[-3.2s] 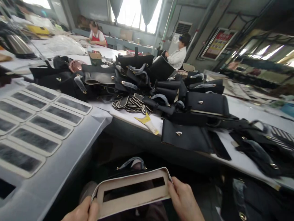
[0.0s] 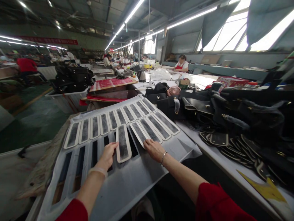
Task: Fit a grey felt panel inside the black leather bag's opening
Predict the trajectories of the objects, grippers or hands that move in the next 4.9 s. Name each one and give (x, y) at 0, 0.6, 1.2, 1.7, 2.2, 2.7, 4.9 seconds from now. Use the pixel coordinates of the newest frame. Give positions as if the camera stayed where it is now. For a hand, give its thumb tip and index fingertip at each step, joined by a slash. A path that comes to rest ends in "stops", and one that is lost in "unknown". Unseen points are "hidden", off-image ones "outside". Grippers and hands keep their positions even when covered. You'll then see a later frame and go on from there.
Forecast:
grey felt panel with cream border: (123, 143) (117, 132) hidden hidden hidden hidden outside
left hand: (119, 139)/(120, 142) (116, 145)/(115, 145) unknown
right hand: (145, 150)/(144, 145) (151, 133)/(149, 131) unknown

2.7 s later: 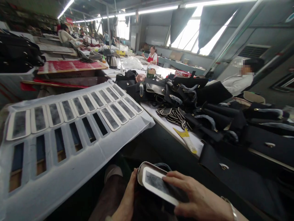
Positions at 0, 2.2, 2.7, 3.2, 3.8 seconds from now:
black leather bag with cream-lined opening: hidden hidden hidden (148, 176) (158, 177)
grey felt panel with cream border: (165, 187) (163, 183) (162, 180) (167, 181) (173, 183)
right hand: (181, 213)/(162, 178) (172, 187)/(159, 176) (156, 175)/(154, 170) (153, 178)/(148, 169) (149, 175)/(146, 169)

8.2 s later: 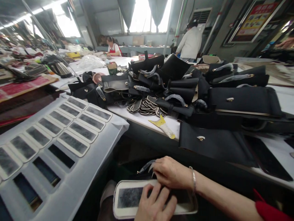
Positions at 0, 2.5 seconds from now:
black leather bag with cream-lined opening: (149, 181) (160, 187)
grey felt panel with cream border: (154, 199) (161, 195)
left hand: (176, 204)/(176, 195) (180, 180)/(193, 179)

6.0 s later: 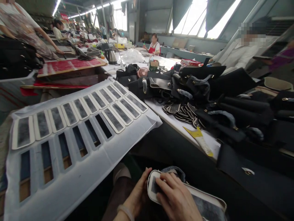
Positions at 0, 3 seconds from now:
black leather bag with cream-lined opening: (177, 190) (186, 192)
grey felt panel with cream border: (186, 201) (191, 206)
left hand: (149, 169)/(158, 174) (154, 178)/(157, 171)
right hand: (161, 193)/(154, 185) (157, 194)/(151, 179)

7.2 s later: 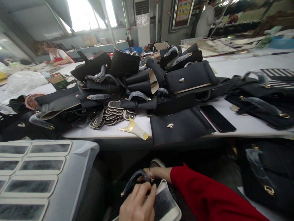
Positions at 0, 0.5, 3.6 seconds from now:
black leather bag with cream-lined opening: (136, 193) (135, 199) outside
grey felt panel with cream border: (147, 210) (140, 217) outside
left hand: (145, 198)/(156, 187) (152, 199)/(156, 188) (115, 195)/(114, 203)

